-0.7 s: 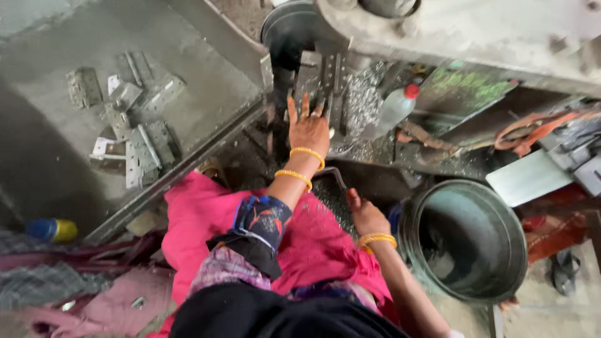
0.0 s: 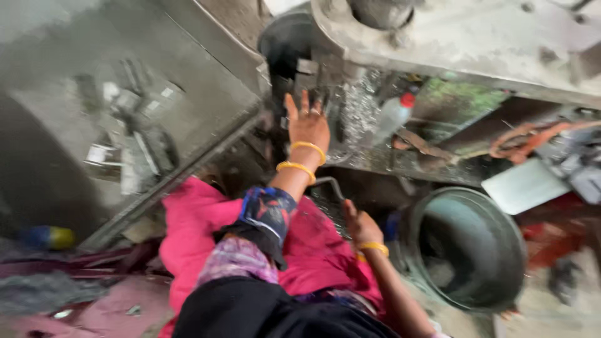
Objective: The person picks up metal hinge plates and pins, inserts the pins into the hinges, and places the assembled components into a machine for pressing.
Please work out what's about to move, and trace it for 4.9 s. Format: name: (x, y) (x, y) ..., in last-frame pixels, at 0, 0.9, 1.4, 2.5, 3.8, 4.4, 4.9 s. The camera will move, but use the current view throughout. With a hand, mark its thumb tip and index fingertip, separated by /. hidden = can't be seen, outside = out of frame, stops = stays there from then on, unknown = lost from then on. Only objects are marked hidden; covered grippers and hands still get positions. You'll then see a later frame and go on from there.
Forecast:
bent metal lever handle: (338, 191) (362, 195) (344, 175) (355, 173) (346, 190) stops
left hand: (317, 117)/(320, 106) (342, 148)/(344, 139) (319, 145)/(319, 133) (228, 128)/(218, 117) (320, 126)/(320, 114) (320, 120)/(318, 110) (319, 119)/(314, 116)
right hand: (346, 203)/(358, 221) (380, 175)/(376, 182) (352, 173)/(361, 178) (364, 172)/(380, 168) (354, 210)/(364, 211) (345, 208)/(357, 212) (345, 208)/(358, 213)

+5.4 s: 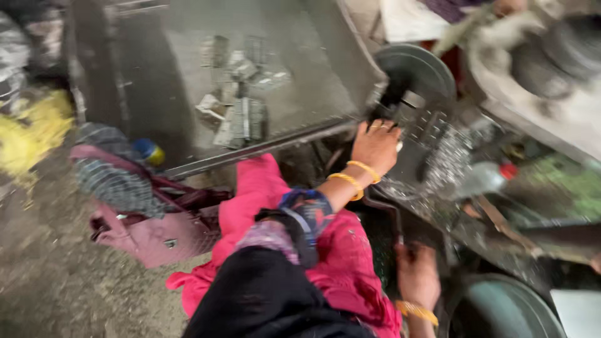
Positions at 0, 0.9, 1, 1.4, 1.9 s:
bent metal lever handle: (397, 223) (421, 245) (416, 237) (412, 218) (402, 221)
bunch of metal hinges: (237, 94) (239, 92) (245, 93) (247, 115) (253, 111)
left hand: (384, 135)/(384, 129) (233, 69)/(210, 59) (243, 78)/(230, 68) (258, 123)/(253, 107) (257, 121)/(258, 111)
right hand: (405, 250)/(417, 250) (453, 246)/(458, 251) (448, 248)/(452, 249) (436, 220)/(447, 229) (403, 238)/(415, 235)

